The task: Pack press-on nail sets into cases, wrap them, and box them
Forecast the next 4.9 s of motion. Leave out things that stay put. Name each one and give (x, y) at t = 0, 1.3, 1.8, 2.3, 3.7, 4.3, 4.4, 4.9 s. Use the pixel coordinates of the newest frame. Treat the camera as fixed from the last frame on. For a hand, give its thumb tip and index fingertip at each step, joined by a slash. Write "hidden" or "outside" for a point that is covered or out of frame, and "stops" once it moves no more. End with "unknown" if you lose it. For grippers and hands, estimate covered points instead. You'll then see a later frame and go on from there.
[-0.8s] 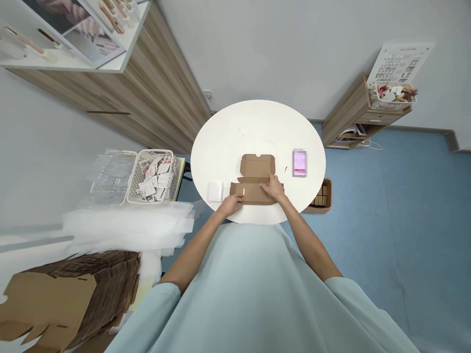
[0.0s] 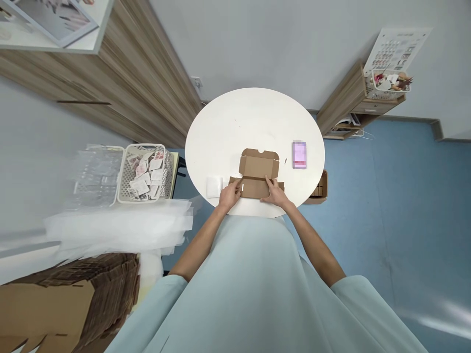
white foam-wrapped nail case: (213, 187) (213, 187) (213, 187) (213, 187) (213, 187) (213, 187) (215, 186) (231, 183)
left hand: (238, 192)/(242, 180) (241, 192)/(241, 191) (239, 192)/(240, 191) (239, 193)/(240, 192) (241, 193)/(242, 191) (216, 189)/(205, 187) (216, 190)/(206, 190) (227, 185)/(224, 180)
right hand: (259, 201)/(264, 175) (259, 201)/(263, 177) (278, 191)/(283, 184) (279, 192)/(279, 195) (273, 189)/(270, 191) (275, 187)/(277, 194) (275, 188)/(277, 195) (269, 184)/(268, 184)

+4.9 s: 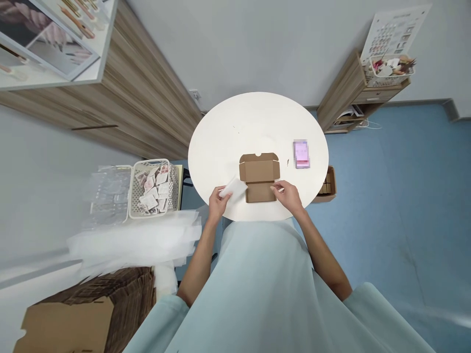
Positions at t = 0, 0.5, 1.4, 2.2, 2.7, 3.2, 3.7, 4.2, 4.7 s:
brown cardboard mailer box: (260, 178) (260, 178) (260, 178) (259, 177) (260, 181) (261, 185) (261, 189) stops
white foam-wrapped nail case: (234, 190) (256, 189) (259, 191) (259, 187) (259, 187) hidden hidden hidden hidden
left hand: (231, 192)/(227, 188) (254, 188)/(252, 180) (254, 193)/(258, 190) (244, 170)/(239, 161) (246, 180)/(243, 169) (247, 195)/(244, 181) (245, 202)/(252, 198) (247, 204)/(249, 192) (248, 207)/(252, 198)
right hand: (273, 187)/(271, 188) (262, 188)/(261, 180) (265, 193)/(265, 192) (271, 167)/(276, 157) (275, 179)/(277, 165) (276, 197)/(280, 181) (280, 203)/(275, 199) (278, 203)/(276, 195) (278, 206)/(273, 200)

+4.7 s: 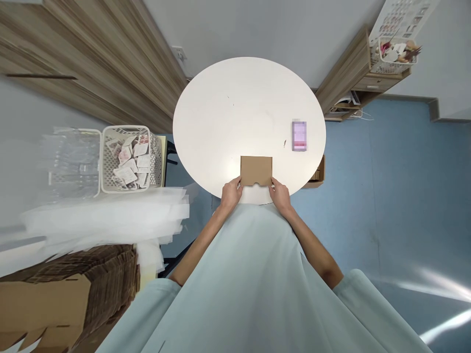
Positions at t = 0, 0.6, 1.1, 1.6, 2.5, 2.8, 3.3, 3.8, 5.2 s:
brown cardboard mailer box: (256, 172) (257, 170) (255, 168) (256, 177) (256, 178) (256, 177) (256, 179) (258, 201) (357, 192)
left hand: (241, 187)/(245, 178) (240, 183)/(242, 176) (243, 182)/(243, 173) (241, 176)/(241, 175) (245, 178)/(242, 173) (245, 175)/(241, 172) (244, 180)/(239, 174) (249, 207)/(245, 202) (345, 194)/(336, 190)
right hand: (272, 187)/(267, 181) (272, 183)/(271, 178) (270, 178)/(268, 172) (272, 174)/(271, 175) (271, 176)/(269, 171) (271, 175)/(268, 170) (272, 180)/(270, 173) (274, 206)/(272, 199) (375, 204)/(369, 200)

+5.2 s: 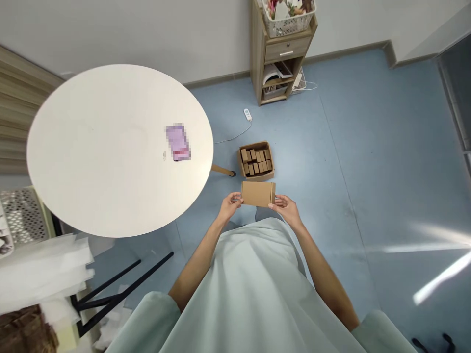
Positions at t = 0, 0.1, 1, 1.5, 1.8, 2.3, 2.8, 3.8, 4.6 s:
brown cardboard mailer box: (258, 193) (265, 185) (258, 150) (250, 152) (250, 151) (248, 147) (248, 147) hidden hidden
left hand: (244, 199)/(241, 195) (252, 190)/(249, 189) (257, 157)/(257, 156) (248, 158)/(248, 157) (245, 158)/(245, 157) (249, 156)/(249, 157) (246, 156)/(248, 157) (1, 315)/(25, 288) outside
right hand: (269, 205)/(275, 198) (275, 196)/(278, 190) (258, 158)/(261, 155) (248, 158)/(251, 155) (246, 158)/(248, 155) (252, 158)/(254, 154) (257, 150)/(257, 147) (62, 285)/(78, 265) outside

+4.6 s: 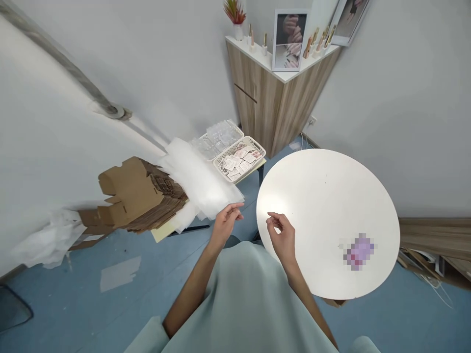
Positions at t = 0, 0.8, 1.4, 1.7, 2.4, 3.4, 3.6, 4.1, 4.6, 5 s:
card of pink press-on nails: hidden hidden hidden (236, 160) (286, 202) (284, 207) (282, 204) (279, 208) (277, 208) (277, 205)
left hand: (238, 208)/(243, 205) (226, 161)/(230, 159) (228, 171)/(234, 164) (238, 165)/(241, 155) (280, 195)/(280, 200) (280, 213)/(280, 203) (277, 211)/(276, 198) (271, 204)/(270, 203) (271, 203)/(279, 212) (275, 211)/(274, 203)
right hand: (269, 219)/(266, 213) (240, 194)/(242, 192) (237, 188)/(240, 187) (243, 186)/(244, 184) (295, 211)/(289, 213) (290, 207)/(287, 211) (289, 206)/(286, 210) (291, 207)/(287, 211) (290, 206)/(283, 210) (280, 204)/(279, 208)

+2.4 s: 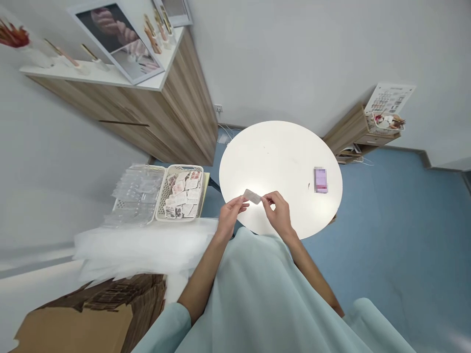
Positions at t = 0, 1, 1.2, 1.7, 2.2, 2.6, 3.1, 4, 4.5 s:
card of pink press-on nails: (252, 196) (254, 201) (251, 200) (251, 205) (250, 207) (248, 204) (252, 205) stops
left hand: (243, 195)/(247, 197) (255, 208)/(249, 200) (252, 209)/(243, 199) (243, 208)/(242, 207) (242, 208)/(254, 207) (251, 210)/(245, 204) (245, 210)/(241, 206) (253, 212)/(245, 202) (253, 211)/(241, 200)
right hand: (264, 198)/(261, 202) (258, 198)/(259, 202) (257, 197)/(257, 202) (259, 197)/(259, 202) (257, 197)/(255, 203) (250, 202)/(251, 205) (259, 198)/(260, 202) (256, 198)/(256, 201) (256, 200)/(259, 204)

